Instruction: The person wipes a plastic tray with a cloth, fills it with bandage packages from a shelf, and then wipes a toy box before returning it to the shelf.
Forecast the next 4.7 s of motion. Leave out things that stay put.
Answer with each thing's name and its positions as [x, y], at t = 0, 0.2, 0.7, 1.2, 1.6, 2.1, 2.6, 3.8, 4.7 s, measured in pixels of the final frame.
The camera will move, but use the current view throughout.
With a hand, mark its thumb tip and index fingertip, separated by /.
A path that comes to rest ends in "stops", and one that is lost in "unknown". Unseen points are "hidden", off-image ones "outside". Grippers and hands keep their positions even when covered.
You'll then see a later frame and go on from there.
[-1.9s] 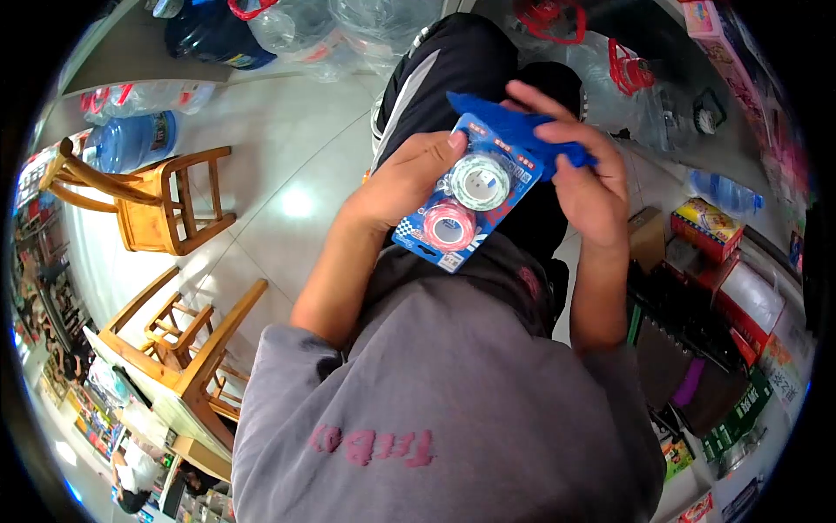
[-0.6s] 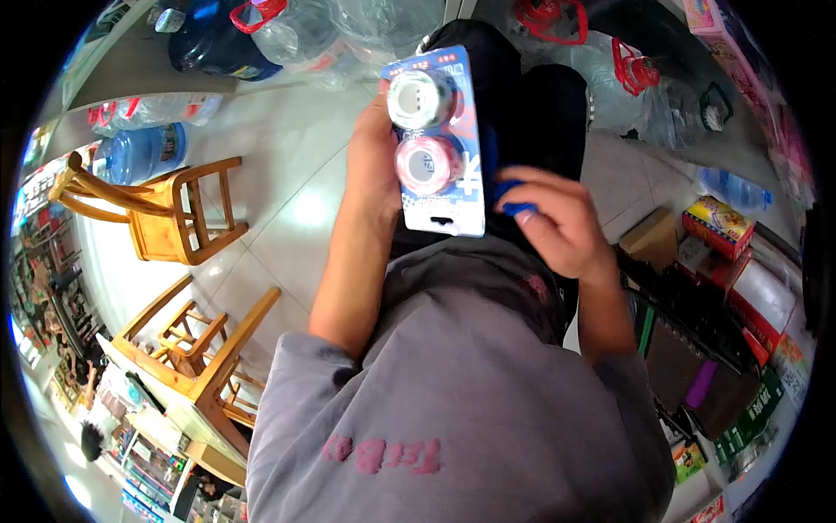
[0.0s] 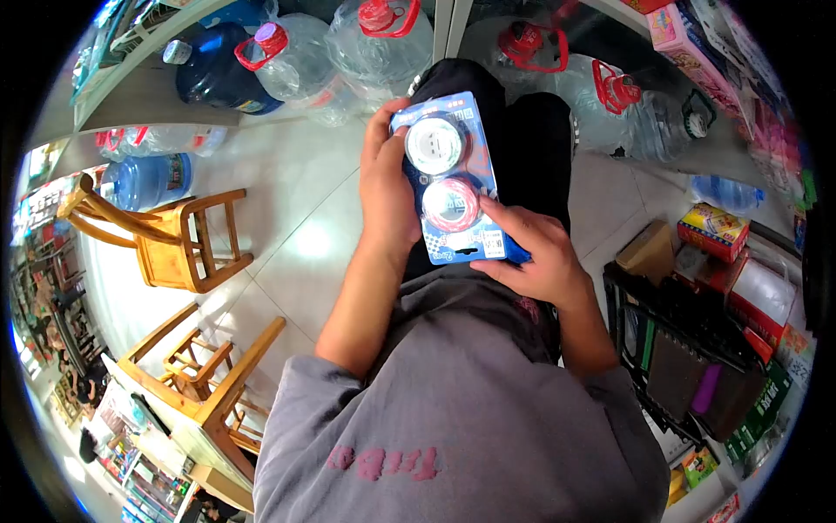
blue cloth: [515, 248] [528, 265] [719, 322] hidden hidden [747, 234] [754, 270] [549, 236] [410, 313]
clear ribbed plastic tray: hidden hidden [783, 133] [783, 133] [783, 133] [783, 133] [782, 209] [298, 236] [182, 294]
blue bandage package: [448, 179] [456, 193] [662, 162] hidden hidden hidden hidden hidden hidden
left hand: [403, 132]/[407, 101] [408, 146]/[414, 117] [473, 110]/[494, 64] [469, 140]/[480, 131] [480, 145]/[490, 137] [596, 191]/[595, 206] [526, 202]/[525, 211] [166, 261]/[172, 197] [109, 333]/[109, 297]
right hand: [480, 265]/[482, 196] [487, 284]/[495, 212] [682, 321]/[717, 291] unknown

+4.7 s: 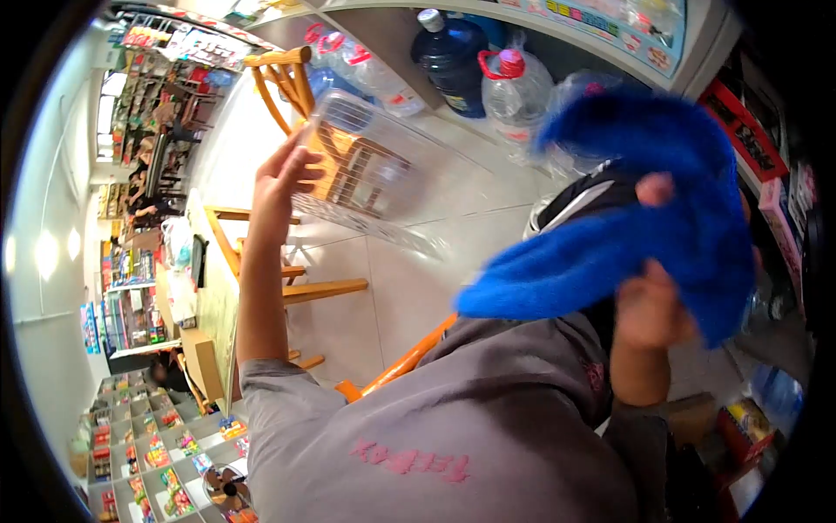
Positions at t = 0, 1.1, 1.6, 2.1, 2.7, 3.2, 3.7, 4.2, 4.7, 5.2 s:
blue cloth: [640, 222] [465, 199] [490, 287] [518, 312] [522, 219] [510, 235] [565, 298] [560, 185] [547, 278] [592, 274]
clear ribbed plastic tray: [385, 177] [485, 250] [484, 246] [498, 255] [513, 263] [533, 257] [544, 250] [554, 254] [556, 244] [585, 238]
left hand: [299, 148]/[308, 132] [451, 180]/[466, 166] [457, 179]/[467, 167] [477, 191]/[487, 169] [510, 200]/[510, 166] [533, 183]/[535, 162] [540, 190]/[545, 162] [558, 186]/[555, 159] [558, 177]/[563, 162] [567, 193]/[569, 166]
right hand: [623, 272]/[629, 230] [463, 193]/[467, 174] [495, 296]/[478, 285] [530, 310]/[527, 301] [526, 219]/[528, 199] [511, 250]/[492, 231] [579, 309]/[567, 298] [546, 187]/[548, 173] [555, 306]/[543, 301] [574, 300]/[598, 273]

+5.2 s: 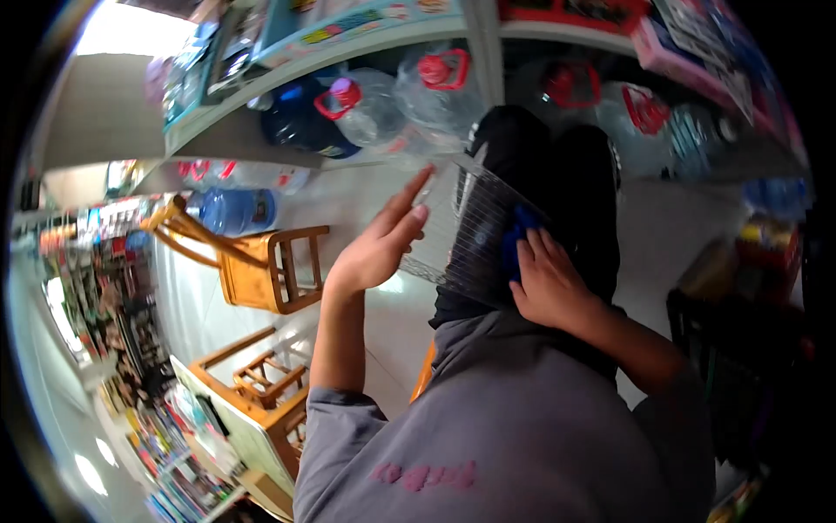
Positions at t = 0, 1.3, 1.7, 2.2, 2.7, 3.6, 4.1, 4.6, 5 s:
blue cloth: [519, 242] [564, 236] hidden hidden hidden hidden hidden hidden hidden
clear ribbed plastic tray: [473, 233] [516, 240] [494, 232] [534, 232] [524, 226] [505, 237] [507, 239] [510, 236] [514, 233]
blue bandage package: hidden hidden hidden hidden hidden [483, 179] [475, 154] [491, 154] [492, 161]
left hand: [426, 207]/[424, 171] [448, 248]/[443, 182] [404, 204]/[424, 156] [486, 169]/[491, 153] [478, 219]/[435, 162] [458, 188]/[450, 160] [486, 196]/[454, 152] [486, 197]/[463, 153] [489, 204]/[459, 158]
right hand: [514, 278]/[522, 238] [565, 279]/[560, 274] unknown

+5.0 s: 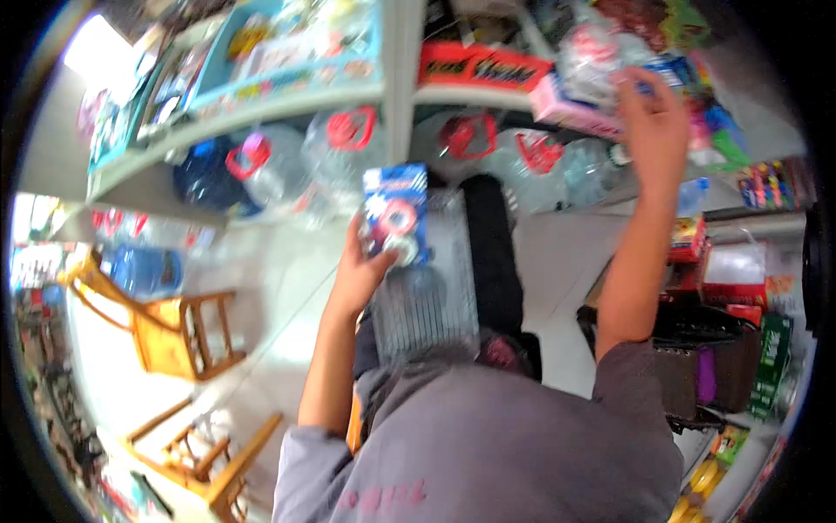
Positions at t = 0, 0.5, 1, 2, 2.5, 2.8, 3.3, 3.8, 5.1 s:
white bandage package: [590, 59] [697, 156] [393, 286] [397, 276] [397, 273] [397, 271] [396, 255] stops
blue bandage package: [660, 72] [660, 72] [660, 72] [660, 72] [567, 192] [441, 321] [396, 319] [399, 309] [408, 310]
left hand: [395, 256]/[365, 215] [387, 262]/[363, 216] [371, 254]/[365, 227] [403, 298]/[371, 248] [402, 296]/[365, 248] [403, 295]/[366, 249] [386, 295]/[366, 248] [414, 311]/[367, 256] [413, 336]/[362, 277]
right hand: [617, 84]/[625, 76] [781, 208]/[784, 212] [384, 254]/[373, 236] [685, 89]/[692, 96] [741, 88]/[748, 101] [469, 299]/[465, 291] [404, 298]/[393, 279] [407, 274]/[406, 254] [556, 192]/[558, 182]

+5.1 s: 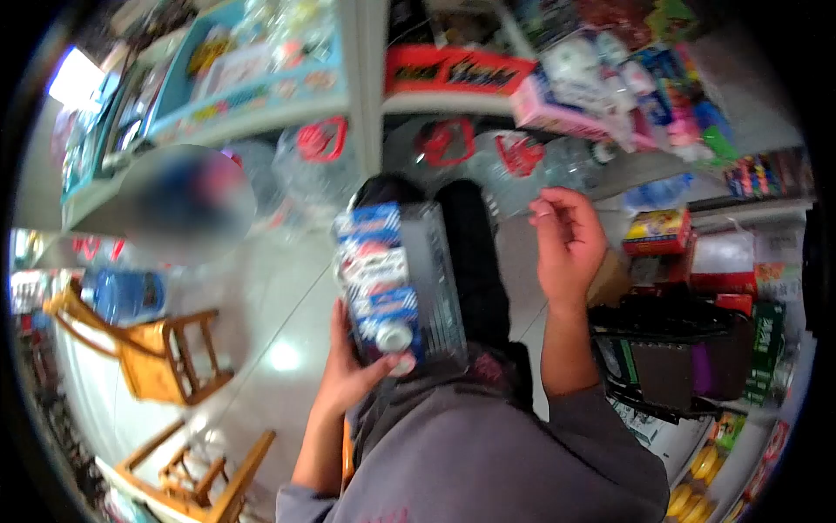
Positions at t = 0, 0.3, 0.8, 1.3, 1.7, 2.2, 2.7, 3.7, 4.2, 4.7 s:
blue bandage package: [368, 230] [366, 229] [370, 231] [367, 232] [367, 233] [366, 230] [368, 231] [366, 233] [365, 234] [376, 250]
blue bandage package: [634, 76] [634, 64] [626, 62] [620, 61] [613, 58] [604, 48] [600, 57] [515, 151] [426, 252] [436, 202]
white bandage package: [579, 76] [579, 76] [581, 52] [655, 88] [650, 68] [637, 69] [605, 40] [722, 191] [484, 312] [513, 232]
left hand: [396, 359]/[340, 299] [376, 344]/[338, 294] [367, 329]/[341, 289] [359, 317]/[335, 284] [359, 315]/[337, 290] [353, 309]/[339, 286] [346, 313]/[335, 289] [332, 317]/[322, 298] [342, 243]/[329, 211] [355, 250]/[354, 234]
right hand: [541, 203]/[543, 193] [654, 85]/[663, 86] [597, 69]/[625, 47] [677, 115]/[672, 109] [667, 100]/[661, 93] [658, 96]/[651, 96] [634, 60]/[633, 68] [764, 191]/[763, 169] [528, 289]/[525, 274] [535, 211]/[518, 194]

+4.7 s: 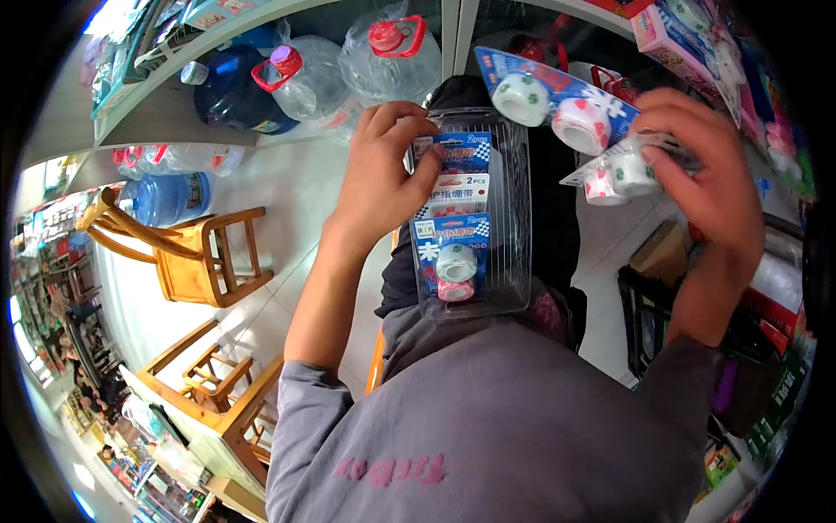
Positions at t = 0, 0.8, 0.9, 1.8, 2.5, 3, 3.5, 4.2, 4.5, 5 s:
clear ribbed plastic tray: [473, 212] [462, 245] [457, 245] [465, 215] [470, 214] [464, 201] [466, 205] [465, 208] [473, 212] [473, 229]
blue bandage package: [457, 153] [449, 204] [442, 200] [447, 174] [448, 130] [440, 141] [422, 129] hidden hidden hidden
white bandage package: [455, 195] [451, 237] [445, 236] [450, 238] [449, 204] [448, 153] [445, 163] [442, 179] stops
blue bandage package: [452, 259] [451, 282] [450, 282] [476, 299] [499, 240] [443, 213] [430, 180] [576, 168] [546, 223] [487, 182]
blue bandage package: [555, 105] [395, 214] [386, 216] [431, 138] hidden hidden hidden hidden hidden hidden
white bandage package: [624, 170] [487, 161] [476, 158] [629, 262] [595, 299] [473, 277] [460, 246] [645, 230] [582, 295] [546, 256]
left hand: [432, 149]/[433, 130] [413, 216]/[409, 189] [409, 217]/[402, 187] [431, 203]/[407, 155] [431, 158]/[411, 134] [418, 180]/[401, 142] [414, 255]/[369, 189] [446, 241]/[436, 187] [444, 242]/[422, 195] [448, 243]/[428, 192]
right hand: [658, 154]/[645, 128] [439, 154]/[436, 150] [422, 150]/[423, 146] [605, 171]/[577, 152] [530, 223]/[517, 214] [463, 172]/[452, 172] [453, 142]/[443, 145] [619, 124]/[595, 110] [579, 175]/[570, 172] [489, 139]/[486, 130]

